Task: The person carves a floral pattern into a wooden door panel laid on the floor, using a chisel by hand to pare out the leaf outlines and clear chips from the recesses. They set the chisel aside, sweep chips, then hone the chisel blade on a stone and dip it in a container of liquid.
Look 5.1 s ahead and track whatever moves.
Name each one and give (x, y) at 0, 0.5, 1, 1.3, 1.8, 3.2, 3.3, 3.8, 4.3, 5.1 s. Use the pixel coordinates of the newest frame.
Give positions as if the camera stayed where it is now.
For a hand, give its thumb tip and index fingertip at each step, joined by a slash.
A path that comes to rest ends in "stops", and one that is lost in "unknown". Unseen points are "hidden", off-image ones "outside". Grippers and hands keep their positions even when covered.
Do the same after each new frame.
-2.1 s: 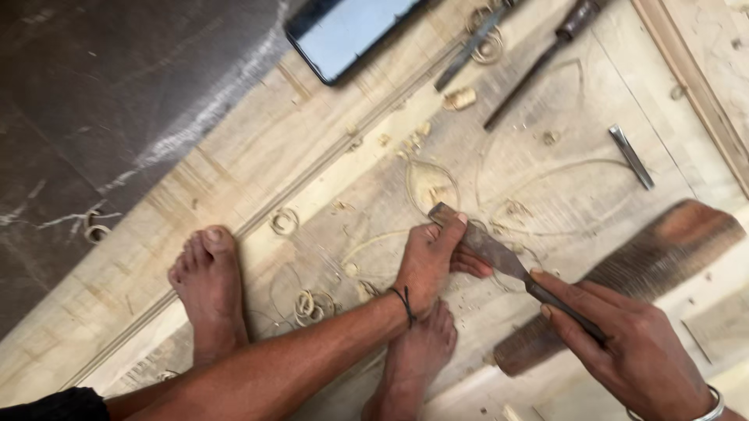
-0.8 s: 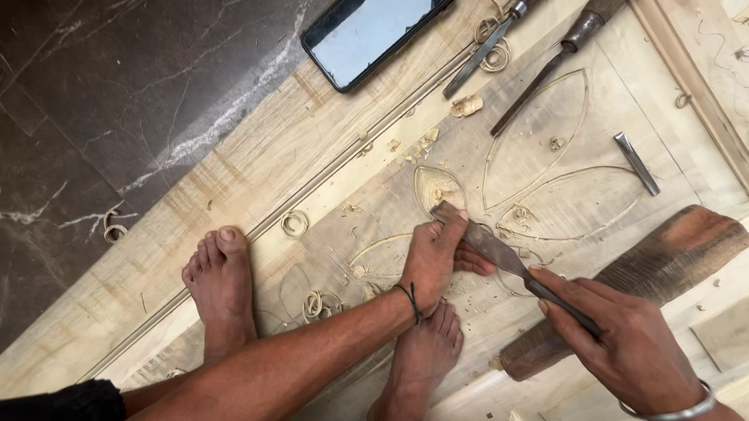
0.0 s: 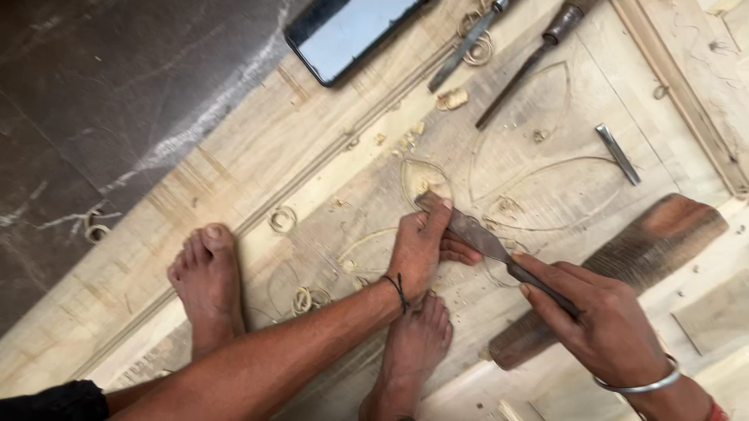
wide flat chisel with wooden handle: (508, 261) (505, 262) (501, 259) (498, 265) (508, 274) (511, 272) (512, 277) (500, 279) (487, 266) (490, 268)
left hand: (446, 203)/(463, 236) (447, 203)/(464, 240) (444, 199)/(463, 239) (442, 197)/(462, 237) (450, 214)/(467, 253) (451, 219)/(467, 254) (452, 218)/(466, 251) (444, 213)/(459, 249) (438, 204)/(454, 237) (440, 202)/(456, 235)
right hand: (526, 299)/(519, 259) (523, 301)/(517, 262) (521, 298)/(514, 259) (514, 293)/(509, 257) (528, 311)/(523, 272) (538, 314)/(527, 272) (533, 314)/(527, 274) (518, 312)/(514, 275) (505, 307)/(503, 271) (504, 301)/(505, 266)

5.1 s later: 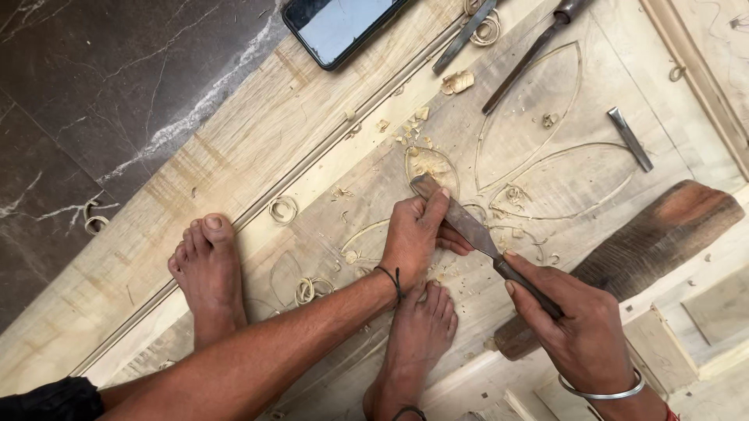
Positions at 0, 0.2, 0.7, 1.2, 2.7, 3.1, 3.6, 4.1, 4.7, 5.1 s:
wide flat chisel with wooden handle: (497, 258) (497, 257) (497, 257) (498, 259) (503, 279) (502, 273) (503, 275) (504, 271) stops
left hand: (446, 190)/(462, 225) (446, 191)/(462, 225) (443, 185)/(454, 220) (443, 185)/(459, 220) (468, 205)/(476, 236) (465, 200)/(474, 233) stops
right hand: (512, 292)/(513, 256) (511, 291)/(511, 257) (510, 284)/(511, 248) (510, 285)/(510, 249) (513, 316)/(515, 276) (511, 310)/(512, 270) (514, 312)/(515, 273) (515, 308)/(516, 272) stops

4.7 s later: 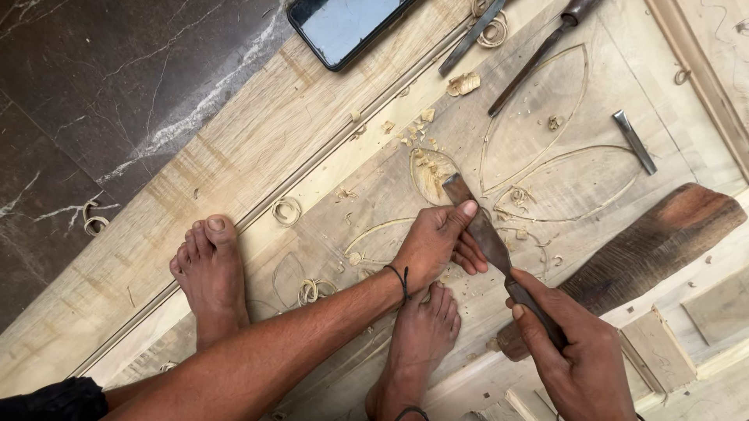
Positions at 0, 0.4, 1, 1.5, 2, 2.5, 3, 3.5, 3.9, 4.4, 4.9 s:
wide flat chisel with wooden handle: (508, 275) (507, 270) (505, 269) (506, 267) (510, 270) (504, 264) (501, 258) (506, 263) (499, 250) (534, 238) (550, 246)
left hand: (469, 202)/(475, 236) (467, 201)/(475, 232) (467, 199)/(477, 236) (464, 197)/(473, 231) (467, 199)/(476, 233) (461, 199)/(472, 232) (460, 195)/(472, 231) (464, 197)/(474, 232) (459, 192)/(470, 228) (423, 154)/(427, 133) (439, 233)/(438, 185)
right hand: (517, 311)/(517, 273) (518, 307)/(519, 270) (516, 309)/(517, 271) (516, 304)/(518, 267) (518, 300)/(518, 265) (518, 301)/(517, 266) (513, 296)/(514, 261) (512, 288)/(516, 254) (510, 290)/(512, 253) (540, 275)/(540, 236) (546, 278)/(547, 245)

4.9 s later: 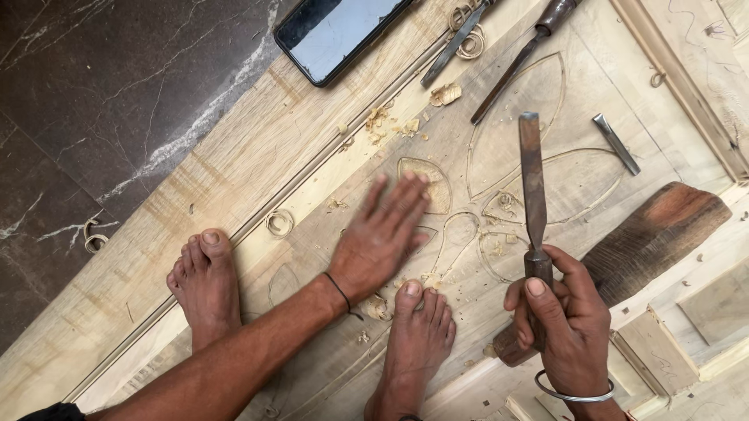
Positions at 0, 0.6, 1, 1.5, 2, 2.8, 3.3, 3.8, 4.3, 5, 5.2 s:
wide flat chisel with wooden handle: (536, 248) (516, 283) (524, 275) (533, 267) (532, 275) (526, 272) (520, 278) (506, 296) (424, 302) (499, 309) (507, 322)
dark wooden mallet club: (616, 265) (616, 265) (616, 265) (616, 265) (616, 265) (616, 265) (616, 265) (616, 265) (662, 275) (663, 264) (663, 264)
left hand: (429, 239)/(426, 192) (460, 269)/(458, 259) (449, 217)/(458, 241) (450, 217)/(462, 239) (449, 217)/(460, 241) (447, 217)/(461, 242) (445, 214)/(461, 240) (449, 216)/(460, 248) (407, 209)/(408, 242) (489, 231)/(488, 260) (502, 244)/(494, 272)
right hand: (533, 280)/(534, 247) (525, 314)/(531, 284) (544, 309)/(542, 268) (550, 296)/(553, 259) (547, 300)/(547, 261) (543, 300)/(543, 261) (534, 306)/(533, 267) (598, 263)/(696, 248) (655, 259)/(748, 226) (488, 267)/(485, 296) (497, 280)/(496, 299)

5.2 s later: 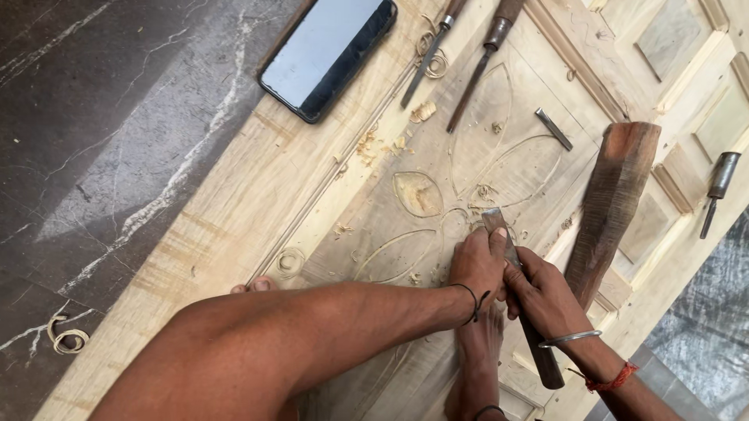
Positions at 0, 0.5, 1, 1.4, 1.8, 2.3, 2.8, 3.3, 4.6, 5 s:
wide flat chisel with wooden handle: (518, 292) (501, 273) (503, 276) (502, 279) (502, 280) (499, 277) (499, 278) (501, 276) stops
left hand: (498, 230)/(493, 254) (462, 203)/(472, 228) (461, 218)/(472, 236) (459, 219)/(473, 240) (448, 217)/(478, 233) (444, 214)/(474, 224) (445, 215)/(476, 223) (445, 215)/(479, 232) (485, 217)/(480, 227) (475, 215)/(475, 226)
right hand: (503, 261)/(502, 277) (517, 293)/(490, 259) (529, 306)/(507, 266) (528, 309)/(507, 268) (521, 309)/(504, 268) (520, 305)/(503, 268) (518, 305)/(504, 267) (521, 303)/(504, 267) (516, 297)/(503, 265) (512, 294)/(500, 262)

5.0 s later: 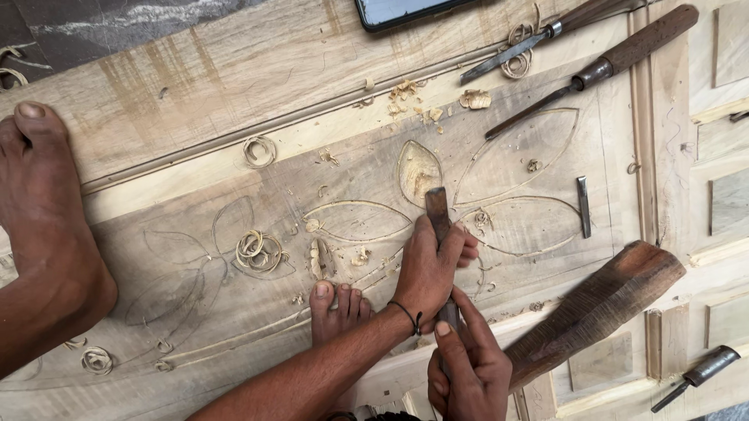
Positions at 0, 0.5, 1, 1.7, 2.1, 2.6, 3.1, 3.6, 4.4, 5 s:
wide flat chisel with wooden handle: (446, 292) (448, 288) (455, 289) (457, 273) (460, 283) (459, 265) (461, 275) (463, 270) (466, 258) (465, 255)
left hand: (459, 223)/(453, 238) (461, 215)/(454, 231) (461, 214)/(456, 231) (463, 204)/(457, 225) (471, 208)/(464, 236) (469, 194)/(463, 235) (467, 200)/(461, 240) (469, 194)/(458, 244) (467, 193)/(458, 239) (460, 193)/(454, 232)
right hand: (442, 320)/(452, 288) (450, 320)/(457, 287) (457, 319)/(461, 285) (461, 314)/(466, 276) (463, 313)/(466, 276) (466, 301)/(470, 258) (467, 309)/(470, 269) (468, 304)/(471, 263) (474, 299)/(476, 255) (475, 289)/(475, 252)

